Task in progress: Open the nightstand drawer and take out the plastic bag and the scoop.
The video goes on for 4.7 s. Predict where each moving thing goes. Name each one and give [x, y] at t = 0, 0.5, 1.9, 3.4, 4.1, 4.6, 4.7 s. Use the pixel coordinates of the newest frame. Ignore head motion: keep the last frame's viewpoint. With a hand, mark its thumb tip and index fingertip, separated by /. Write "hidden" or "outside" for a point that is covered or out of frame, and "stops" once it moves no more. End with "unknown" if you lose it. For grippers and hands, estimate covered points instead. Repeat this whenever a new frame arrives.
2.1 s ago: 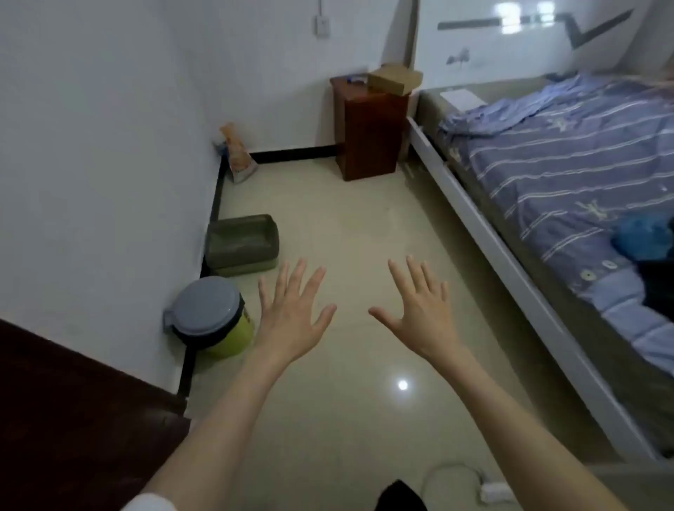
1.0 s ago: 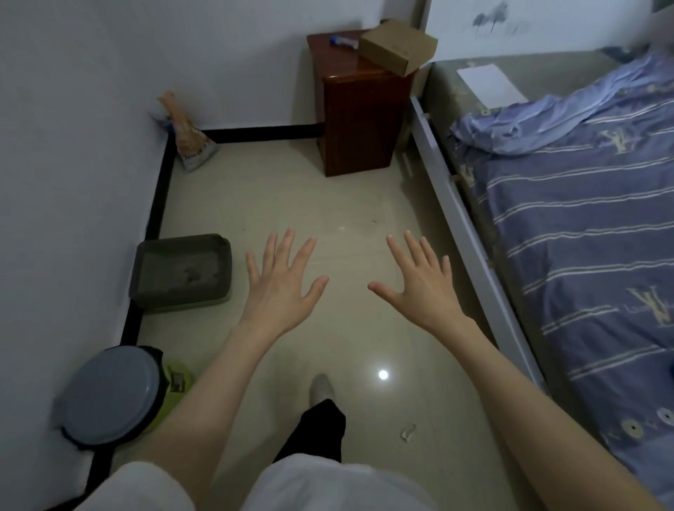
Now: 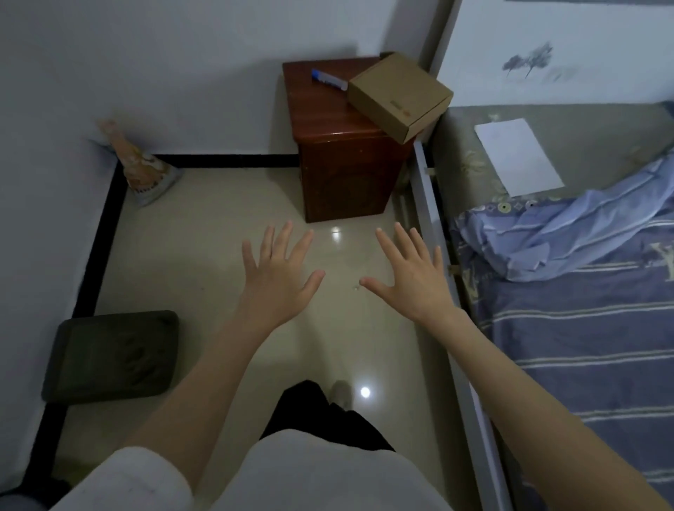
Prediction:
red-brown wooden nightstand door: [349, 193] [349, 193] [331, 193] [379, 209] [397, 220] [415, 218] [415, 218]
left hand: [322, 267]/[308, 226] [301, 150]/[291, 123] [311, 180]/[302, 165] [355, 233]/[355, 229] [331, 198]/[336, 174] [331, 185]/[332, 160] [331, 185]/[332, 160]
right hand: [361, 275]/[380, 224] [339, 158]/[352, 125] [329, 149]/[329, 126] [360, 210]/[364, 205] [397, 226]/[403, 204] [412, 224]/[422, 204] [414, 224]/[424, 204]

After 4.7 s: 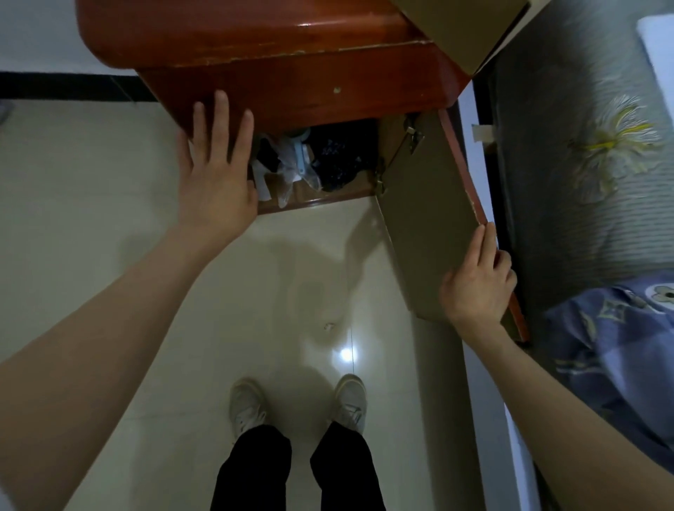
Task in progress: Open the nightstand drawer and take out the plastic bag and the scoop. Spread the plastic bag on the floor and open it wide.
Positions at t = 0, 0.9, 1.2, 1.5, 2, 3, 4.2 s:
red-brown wooden nightstand door: [439, 221] [427, 189] stops
clear plastic bag with red print: [290, 165] [290, 165] [290, 165] [272, 156] [276, 166] hidden hidden
light blue plastic scoop: [299, 148] [299, 148] [299, 148] [291, 135] [297, 143] hidden hidden
left hand: [249, 183]/[245, 111] [262, 231]/[254, 196] [281, 208]/[269, 195] [289, 191]/[276, 180] [278, 191]/[282, 191] unknown
right hand: [452, 274]/[483, 229] [322, 227]/[329, 196] [310, 192]/[311, 183] [299, 160]/[300, 161] [311, 162]/[307, 170] outside unknown

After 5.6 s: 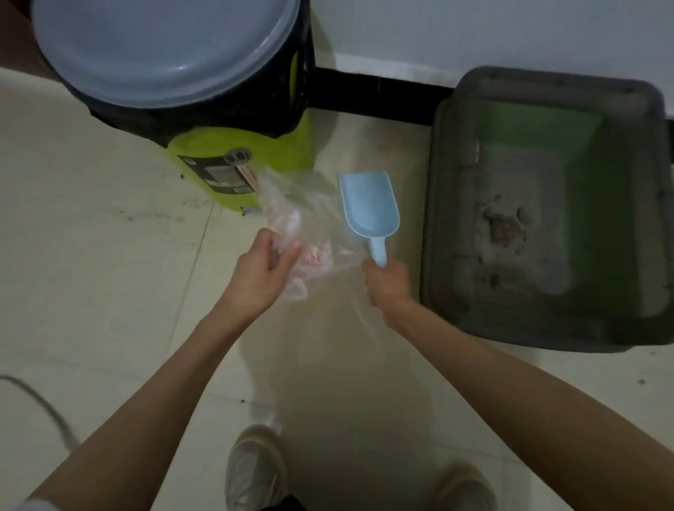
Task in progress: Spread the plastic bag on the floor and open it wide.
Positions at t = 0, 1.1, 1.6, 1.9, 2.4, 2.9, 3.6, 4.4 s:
clear plastic bag with red print: [307, 237] [292, 261] [264, 288] [264, 290] [271, 297] [276, 293] [278, 296] [302, 300]
light blue plastic scoop: [370, 208] [372, 240] stops
left hand: [304, 239]/[284, 250] [264, 245]/[257, 247] [215, 295]/[222, 283] [179, 251]/[182, 255] [203, 277]/[220, 267] [214, 264]/[203, 268] [197, 292]/[198, 283] [263, 296]/[289, 287]
right hand: [365, 266]/[364, 269] [348, 273]/[355, 267] [337, 251]/[336, 246] [338, 249]/[346, 256] [350, 252]/[341, 251] [335, 284]/[353, 283] [351, 252]/[354, 270] [325, 318]/[321, 312]

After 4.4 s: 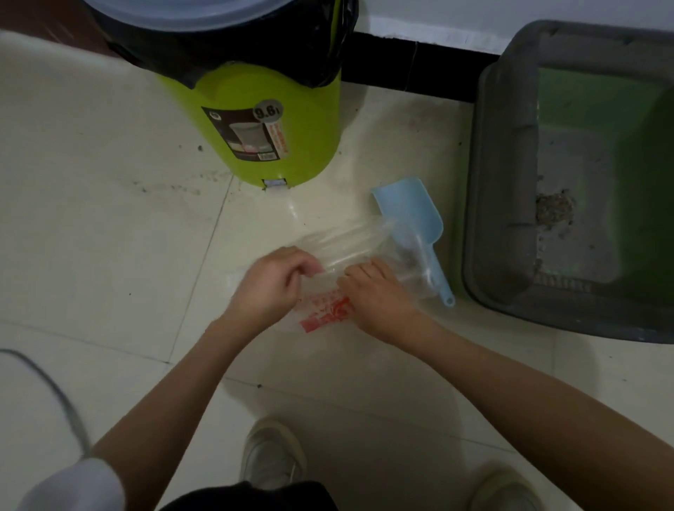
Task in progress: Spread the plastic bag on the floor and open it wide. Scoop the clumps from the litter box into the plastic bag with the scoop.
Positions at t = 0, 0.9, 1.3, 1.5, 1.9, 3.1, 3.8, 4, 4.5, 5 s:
clear plastic bag with red print: [335, 272] [325, 249] [316, 255] [289, 248] [297, 237] [319, 220] stops
light blue plastic scoop: [412, 216] [412, 216] [412, 216] [412, 216] [418, 212] outside outside outside [599, 217] [586, 207]
gray and green litter box: [581, 184] [581, 184] [581, 184] [581, 184] [581, 184] [581, 184] [562, 197] [566, 198] [576, 200] [579, 201]
pair of gray litter clumps: [553, 209] [553, 209] [553, 209] [553, 209] [553, 209] [553, 209] [553, 209] [553, 209] [552, 186] [547, 176]
left hand: [290, 268]/[317, 261] [325, 293]/[332, 267] [307, 289]/[315, 268] [293, 279]/[285, 248] [329, 289]/[325, 257] [407, 169]/[415, 146] [539, 164]/[506, 115] stops
right hand: [353, 299]/[348, 293] [367, 260]/[345, 239] [349, 255]/[344, 245] [371, 240]/[363, 236] [411, 266]/[442, 233] [546, 114]/[551, 109] outside outside [601, 239]/[597, 260] [572, 239]/[569, 250]

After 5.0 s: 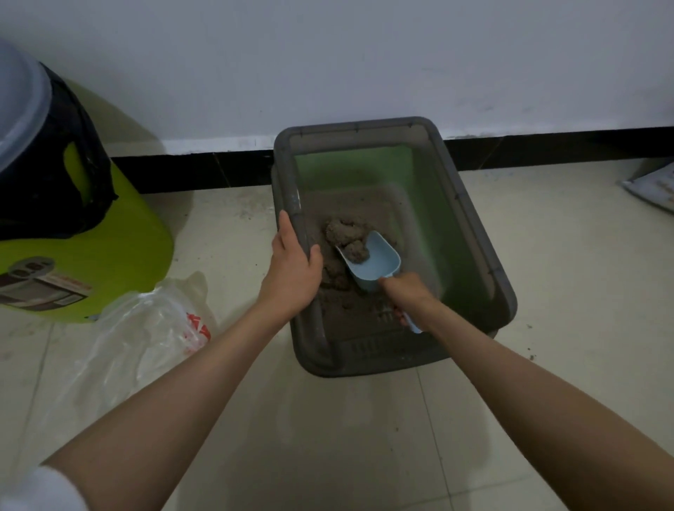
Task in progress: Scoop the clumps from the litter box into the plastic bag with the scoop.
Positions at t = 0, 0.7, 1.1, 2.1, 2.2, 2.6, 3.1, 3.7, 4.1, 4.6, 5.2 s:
clear plastic bag with red print: [135, 350] [135, 350] [135, 350] [135, 350] [135, 350] [135, 350] [135, 350] [198, 375] [188, 373] [189, 353] [189, 353]
light blue plastic scoop: [372, 259] [350, 228] [343, 220] [377, 202] [382, 201] [281, 192] [136, 364] [181, 365] [178, 342] [356, 191] [382, 300]
pair of gray litter clumps: [347, 237] [326, 203] [321, 203] [371, 199] [375, 196] [276, 181] [153, 353] [165, 364] [183, 352] stops
left hand: [315, 240]/[279, 206] [317, 240]/[280, 205] [317, 240]/[283, 202] [316, 239]/[282, 203] [317, 239]/[281, 207] [212, 278]/[199, 239] [82, 428]/[55, 395] [140, 387]/[144, 355] [107, 378]/[103, 357] [281, 279]/[264, 242] [324, 277]/[291, 221]
right hand: [383, 283]/[383, 293] [360, 250]/[368, 264] [351, 240]/[361, 252] [386, 240]/[386, 250] [391, 238]/[393, 255] [311, 246]/[318, 260] [197, 388]/[201, 403] [205, 362]/[225, 340] [207, 331]/[226, 319] [380, 224]/[382, 244] [413, 309]/[421, 318]

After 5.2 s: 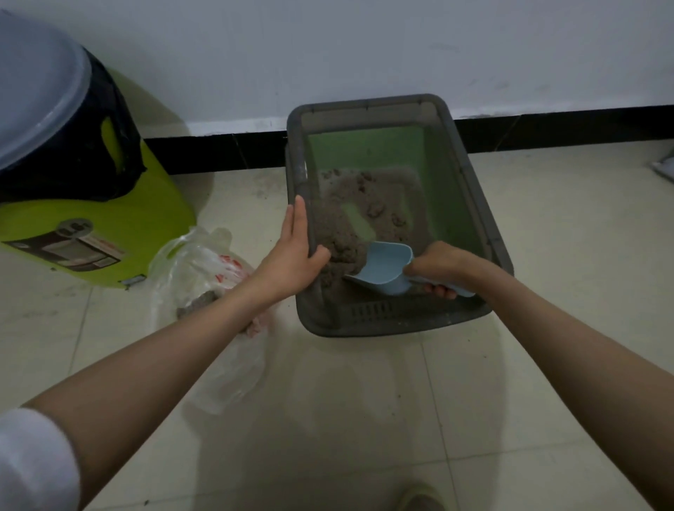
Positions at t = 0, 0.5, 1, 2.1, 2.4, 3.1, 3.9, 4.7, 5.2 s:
clear plastic bag with red print: [209, 311] [209, 311] [209, 311] [209, 311] [209, 311] [209, 311] [198, 328] [199, 294] [199, 294]
light blue plastic scoop: [383, 267] [356, 245] [360, 224] [365, 214] [379, 193] [210, 298] [207, 300] [417, 246] [414, 267]
oblong gray litter clump: [342, 253] [332, 230] [336, 204] [363, 215] [371, 200] [216, 299] [198, 336] hidden hidden
left hand: [329, 242]/[299, 191] [327, 244]/[299, 192] [328, 242]/[299, 192] [328, 244]/[298, 192] [327, 240]/[299, 191] [160, 342]/[133, 319] [134, 332]/[142, 336] [327, 232]/[315, 190] [321, 232]/[307, 184]
right hand: [415, 277]/[421, 284] [376, 251]/[380, 257] [382, 238]/[382, 253] [393, 227]/[392, 249] [408, 208]/[405, 237] [245, 307]/[246, 337] [222, 287]/[242, 282] [435, 238]/[450, 250] [424, 250]/[439, 263]

